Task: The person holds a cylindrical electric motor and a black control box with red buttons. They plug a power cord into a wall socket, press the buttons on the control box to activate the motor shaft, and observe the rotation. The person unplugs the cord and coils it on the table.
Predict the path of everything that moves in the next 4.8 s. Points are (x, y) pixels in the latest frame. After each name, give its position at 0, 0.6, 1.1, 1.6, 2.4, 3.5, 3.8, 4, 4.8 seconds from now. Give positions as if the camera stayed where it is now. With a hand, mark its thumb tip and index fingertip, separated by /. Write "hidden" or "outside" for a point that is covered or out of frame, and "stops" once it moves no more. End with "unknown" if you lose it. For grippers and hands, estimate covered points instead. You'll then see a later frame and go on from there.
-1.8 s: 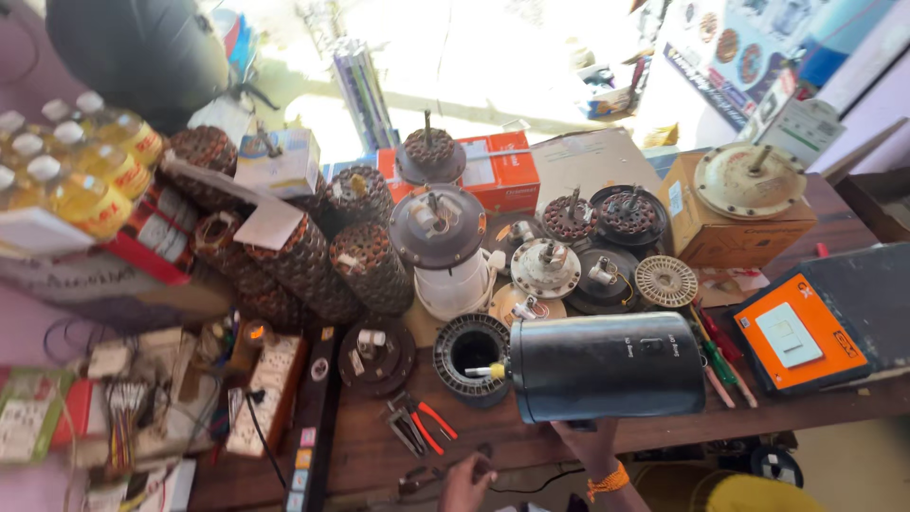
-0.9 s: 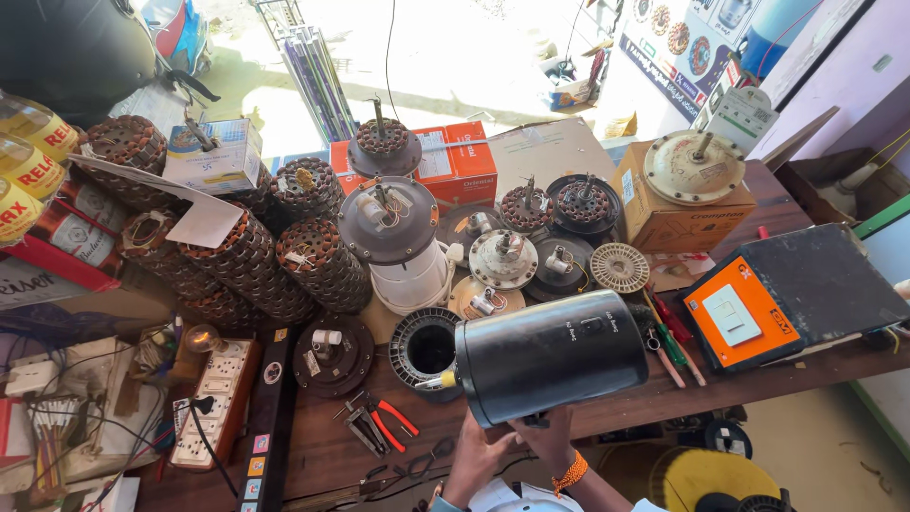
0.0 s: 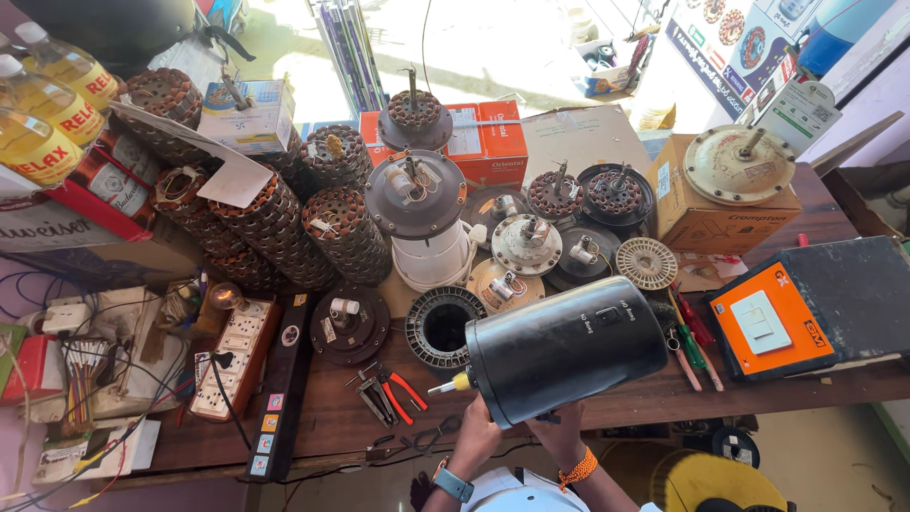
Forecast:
black cylindrical fan motor on a base with red buttons: (564, 350) (590, 324) (599, 317) (603, 315) (595, 310) (599, 316) (592, 324) (590, 328) (589, 339)
left hand: (510, 409)/(503, 393) (539, 405)/(528, 382) (551, 403)/(541, 384) (552, 403)/(545, 391) (552, 395)/(545, 387) (548, 396)/(540, 387) (542, 399)/(532, 382) (539, 399)/(529, 385) (534, 400)/(526, 396)
right hand: (518, 403)/(531, 391) (543, 384)/(578, 356) (555, 385)/(593, 349) (554, 384)/(590, 354) (554, 377)/(590, 342) (553, 378)/(582, 352) (544, 383)/(574, 358) (542, 384)/(568, 363) (538, 389)/(544, 385)

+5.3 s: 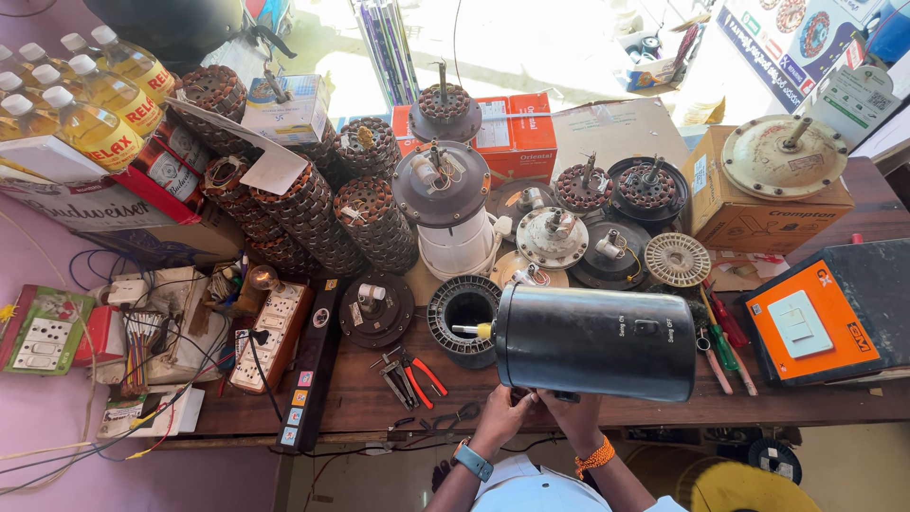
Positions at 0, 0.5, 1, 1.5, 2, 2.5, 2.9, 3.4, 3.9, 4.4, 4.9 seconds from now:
black cylindrical fan motor on a base with red buttons: (593, 344) (601, 360) (601, 360) (606, 356) (607, 372) (605, 383) (607, 372) (609, 383) (617, 378) (619, 373) (609, 379)
left hand: (534, 396)/(528, 391) (539, 401)/(534, 398) (542, 394)/(536, 388) (547, 390)/(541, 382) (546, 393)/(536, 387) (544, 392)/(533, 389) (545, 391)/(535, 376) (549, 392)/(538, 383) (555, 391)/(545, 377) stops
right hand: (540, 385)/(552, 375) (539, 388)/(544, 385) (542, 384)/(544, 373) (548, 379)/(552, 365) (557, 390)/(571, 362) unknown

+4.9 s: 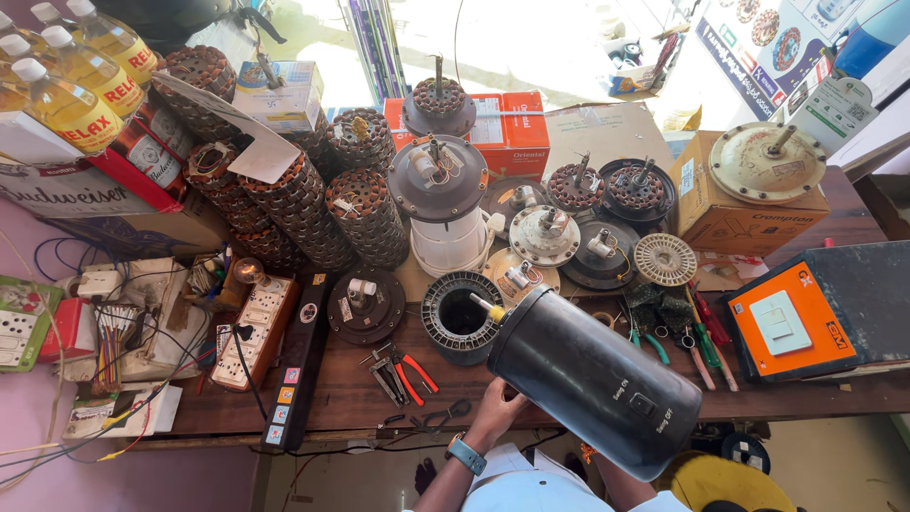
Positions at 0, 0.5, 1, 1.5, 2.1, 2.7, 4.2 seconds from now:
black cylindrical fan motor on a base with red buttons: (593, 380) (587, 363) (587, 362) (590, 355) (603, 367) (605, 354) (593, 355)
left hand: (537, 391)/(527, 376) (527, 393)/(522, 372) (527, 408)/(513, 373) (526, 404)/(514, 373) (530, 410)/(519, 380) (527, 415)/(515, 381) (517, 412)/(516, 391)

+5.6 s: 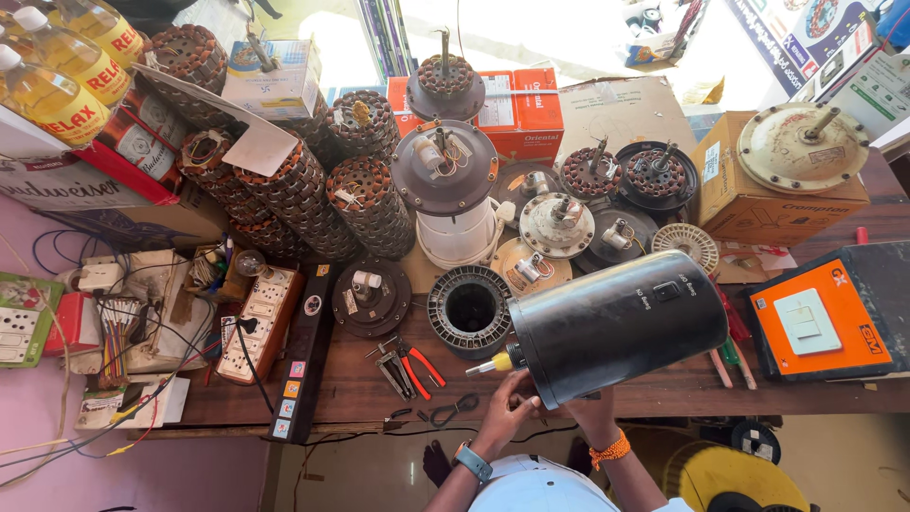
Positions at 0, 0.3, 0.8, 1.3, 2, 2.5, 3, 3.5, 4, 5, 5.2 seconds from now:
black cylindrical fan motor on a base with red buttons: (616, 329) (618, 319) (629, 320) (637, 323) (632, 323) (628, 319) (631, 335) (633, 330) (624, 336) (635, 355) (687, 361)
left hand: (538, 401)/(531, 368) (539, 401)/(531, 363) (531, 394)/(497, 347) (525, 388)/(500, 360) (531, 388)/(499, 354) (530, 380)/(497, 341) (521, 378)/(499, 349) (527, 371)/(505, 344) (534, 383)/(516, 348) (547, 386)/(532, 359) (539, 390)/(536, 365)
right hand: (550, 387)/(565, 363) (554, 378)/(564, 363) (562, 376)/(569, 363) (564, 380)/(576, 360) (558, 373)/(566, 364) (552, 371)/(560, 357) (549, 372)/(560, 359) (550, 365)/(561, 350) (553, 362)/(548, 349) (556, 370)/(567, 349) (571, 379)/(582, 356)

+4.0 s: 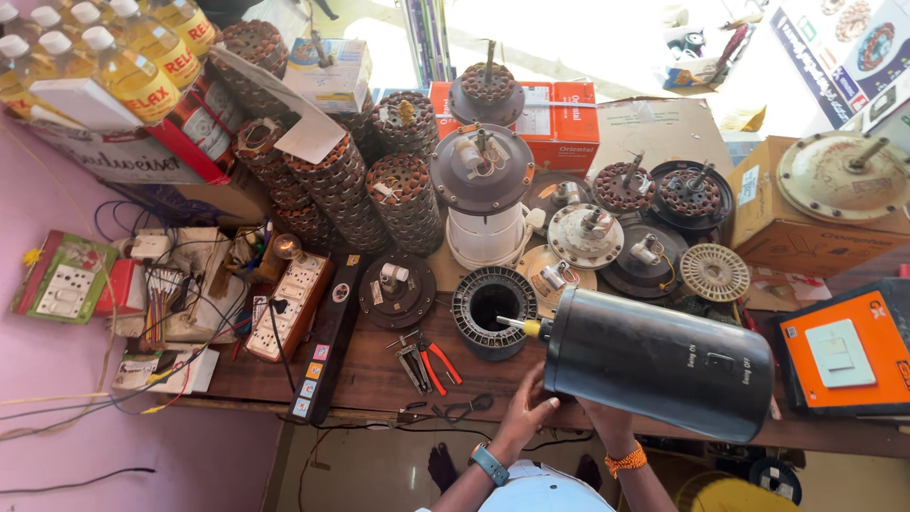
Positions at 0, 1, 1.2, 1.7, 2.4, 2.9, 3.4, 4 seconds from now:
black cylindrical fan motor on a base with red buttons: (657, 364) (667, 386) (726, 399) (808, 380) (720, 355) (678, 354) (678, 350) (671, 357)
black power cord with plug: (277, 306) (277, 306) (277, 306) (277, 306) (277, 306) (277, 306) (311, 296) (315, 304)
left hand: (555, 402)/(539, 364) (568, 407)/(555, 378) (559, 411)/(559, 384) (576, 402)/(582, 389) (579, 387)/(581, 381) (291, 348)/(281, 339) (325, 296)/(307, 280) (301, 296)/(290, 279)
right hand: (577, 383)/(572, 369) (579, 391)/(594, 371) (596, 403)/(610, 380) (661, 376)/(676, 356) (668, 358)/(694, 329) (655, 353)/(675, 323) (677, 353)/(691, 329) (670, 360)/(684, 336)

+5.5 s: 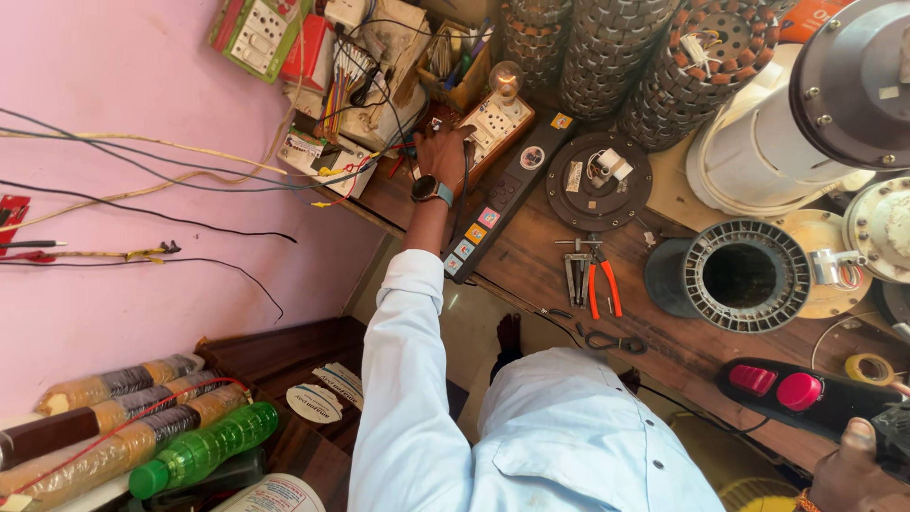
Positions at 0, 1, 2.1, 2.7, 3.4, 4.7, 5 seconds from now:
black cylindrical fan motor on a base with red buttons: (846, 404) (825, 428) (829, 433) outside outside hidden hidden
black power cord with plug: (468, 148) (455, 163) (464, 173) (451, 173) (461, 152) (440, 179) (440, 173)
left hand: (469, 141)/(475, 126) (446, 150)/(443, 133) (467, 176)/(458, 163) (456, 162)/(442, 158) (462, 144)/(450, 134) (451, 180)/(439, 174) (449, 178)/(436, 178)
right hand: (855, 415)/(883, 390) (847, 461)/(856, 445) (842, 459)/(875, 433) (841, 478)/(867, 473) (833, 404)/(862, 401) unknown

